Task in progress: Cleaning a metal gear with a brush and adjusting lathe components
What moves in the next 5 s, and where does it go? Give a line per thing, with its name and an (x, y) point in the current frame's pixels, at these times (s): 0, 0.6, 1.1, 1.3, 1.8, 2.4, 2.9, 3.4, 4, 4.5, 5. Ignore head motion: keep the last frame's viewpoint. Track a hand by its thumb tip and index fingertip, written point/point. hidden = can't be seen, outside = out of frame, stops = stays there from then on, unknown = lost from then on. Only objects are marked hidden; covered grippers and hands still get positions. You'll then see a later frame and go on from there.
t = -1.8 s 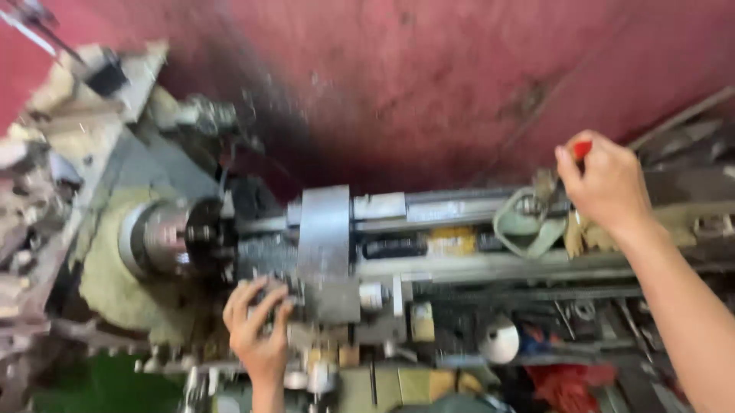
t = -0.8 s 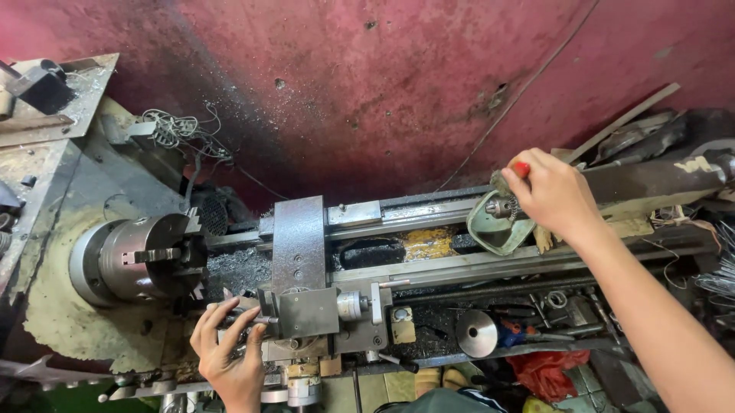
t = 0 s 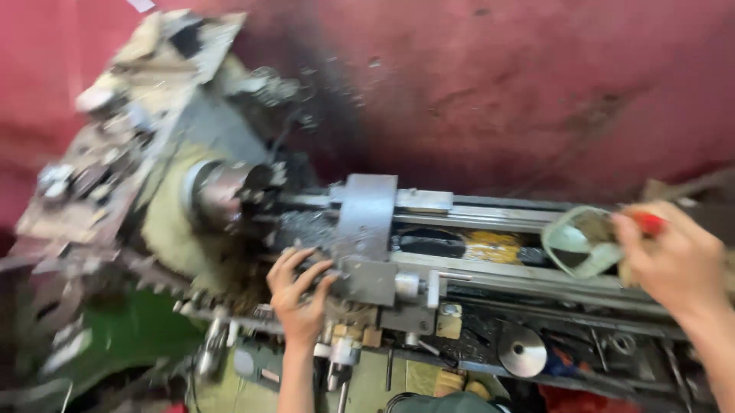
red-tipped paintbrush: (621, 224) (625, 229) (637, 211) (638, 221) (650, 225) (656, 213) (670, 216) (657, 222) (648, 184) (602, 168) (611, 171)
right hand: (624, 217)/(628, 218) (636, 226)/(631, 228) (645, 207)/(644, 211) (656, 214)/(657, 217) (667, 220)/(666, 223) (671, 208)/(668, 207) (688, 211)/(682, 211) (669, 216)/(666, 223) (665, 162)/(661, 181) (605, 150)/(613, 160) (603, 152)/(622, 164)

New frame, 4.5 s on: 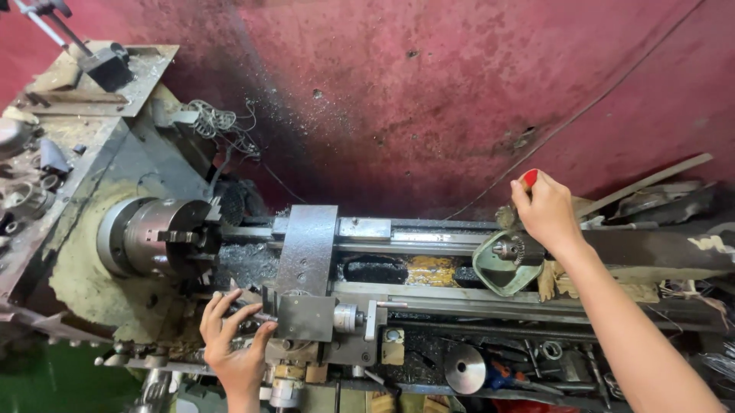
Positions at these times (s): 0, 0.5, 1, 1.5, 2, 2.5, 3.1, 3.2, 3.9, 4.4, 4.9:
red-tipped paintbrush: (516, 200) (520, 204) (523, 213) (541, 215) (530, 213) (560, 230) (589, 230) (587, 231) (570, 224) (581, 232) (575, 222)
left hand: (272, 316)/(259, 306) (272, 319)/(258, 308) (271, 317)/(258, 306) (273, 319)/(259, 307) (271, 315)/(259, 305) (341, 303)/(325, 284) (530, 267)/(517, 236) (530, 250)/(512, 240) (529, 248)/(510, 243) (531, 260)/(512, 242) (538, 261)/(517, 234)
right hand: (516, 184)/(524, 193) (512, 187)/(528, 197) (520, 199)/(527, 206) (544, 194)/(549, 202) (530, 196)/(538, 202) (566, 213)/(571, 219) (600, 225)/(591, 225) (597, 224)/(589, 224) (577, 218)/(570, 215) (589, 218)/(589, 223) (581, 214)/(580, 217)

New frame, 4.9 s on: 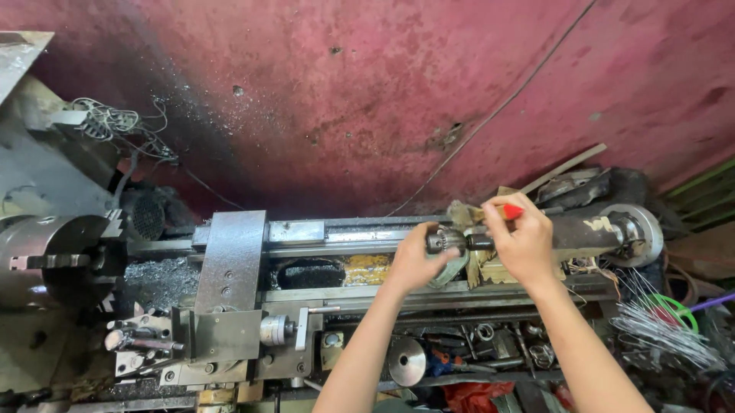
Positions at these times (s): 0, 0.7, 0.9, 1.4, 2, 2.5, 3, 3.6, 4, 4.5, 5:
red-tipped paintbrush: (482, 213) (484, 227) (485, 226) (479, 228) (483, 223) (490, 221) (482, 222) (473, 224) (462, 224) (451, 232) (445, 241)
geared metal drill chuck: (444, 241) (441, 241) (436, 240) (439, 241) (442, 241) (444, 241) (445, 243) (441, 244) (439, 243) (435, 245) (428, 249)
left hand: (456, 252)/(438, 227) (453, 256)/(438, 229) (452, 255)/(438, 232) (450, 258)/(438, 230) (452, 256)/(432, 227) (448, 252)/(435, 232) (452, 272)/(435, 227) (450, 262)/(435, 232) (450, 260)/(435, 232) stops
right hand: (487, 205)/(486, 208) (491, 211)/(489, 218) (494, 215)/(492, 219) (483, 215)/(482, 222) (488, 213)/(488, 217) (495, 212)/(497, 215) (490, 214)/(488, 217) (479, 215)/(478, 217) (467, 217)/(465, 219) (451, 225)/(452, 227) (445, 233)/(447, 236)

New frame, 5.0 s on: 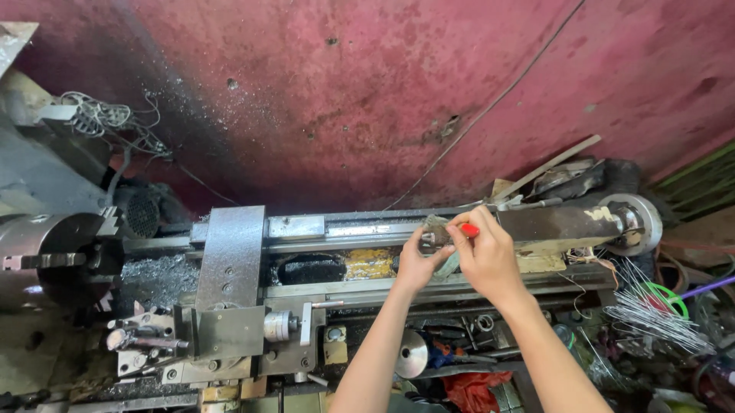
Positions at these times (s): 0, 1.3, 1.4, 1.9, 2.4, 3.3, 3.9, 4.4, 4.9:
red-tipped paintbrush: (450, 232) (453, 238) (443, 240) (437, 222) (419, 189) (422, 204) (467, 236) (476, 206) (457, 203)
geared metal drill chuck: (431, 241) (432, 252) (428, 259) (431, 258) (434, 259) (437, 259) (437, 256) (444, 234) (443, 236)
left hand: (455, 247)/(438, 230) (451, 271)/(431, 245) (453, 269)/(434, 248) (455, 268)/(438, 251) (460, 266)/(441, 248) (464, 263)/(447, 247) (457, 274)/(440, 250) (457, 239)/(442, 239) (455, 241)/(437, 232)
right hand: (451, 224)/(453, 228) (456, 227)/(458, 234) (438, 227)/(443, 233) (430, 203)/(438, 210) (410, 190)/(420, 195) (412, 204)/(420, 207) (469, 222)/(471, 231) (477, 198)/(478, 202) (458, 191)/(461, 196)

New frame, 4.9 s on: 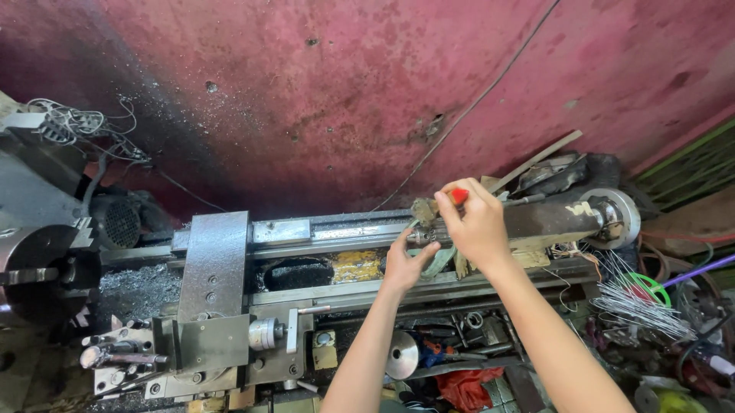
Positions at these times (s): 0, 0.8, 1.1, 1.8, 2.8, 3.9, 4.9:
red-tipped paintbrush: (440, 203) (446, 196) (451, 199) (445, 211) (466, 206) (474, 208) (475, 239)
left hand: (441, 240)/(423, 232) (440, 245)/(424, 229) (439, 231)/(423, 238) (440, 246)/(417, 232) (447, 242)/(424, 232) (436, 257)/(430, 226) (444, 233)/(423, 236)
right hand: (440, 191)/(443, 196) (445, 184)/(449, 189) (450, 188)/(454, 192) (443, 193)/(449, 200) (466, 194)/(469, 200) (472, 194)/(476, 199) (473, 233)/(475, 238)

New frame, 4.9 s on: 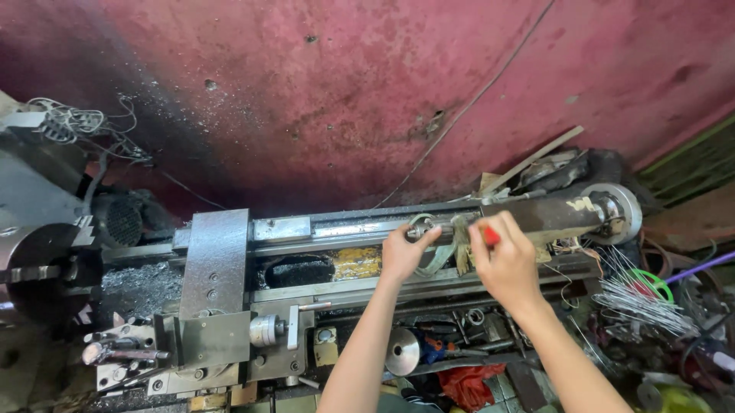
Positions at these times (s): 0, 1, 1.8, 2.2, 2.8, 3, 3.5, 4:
red-tipped paintbrush: (474, 234) (472, 212) (483, 215) (472, 218) (474, 217) (480, 217) (471, 228) (481, 219)
left hand: (443, 228)/(423, 231) (436, 231)/(418, 233) (437, 240)/(418, 229) (440, 248)/(422, 214) (441, 241)/(422, 225) (439, 243)/(421, 225) (438, 251)/(424, 215) (435, 240)/(421, 218)
right hand: (472, 228)/(474, 233) (476, 201)/(477, 209) (486, 206)/(487, 208) (476, 208)/(477, 213) (480, 210)/(479, 213) (482, 208)/(483, 211) (472, 220)/(473, 220) (487, 211)/(486, 213)

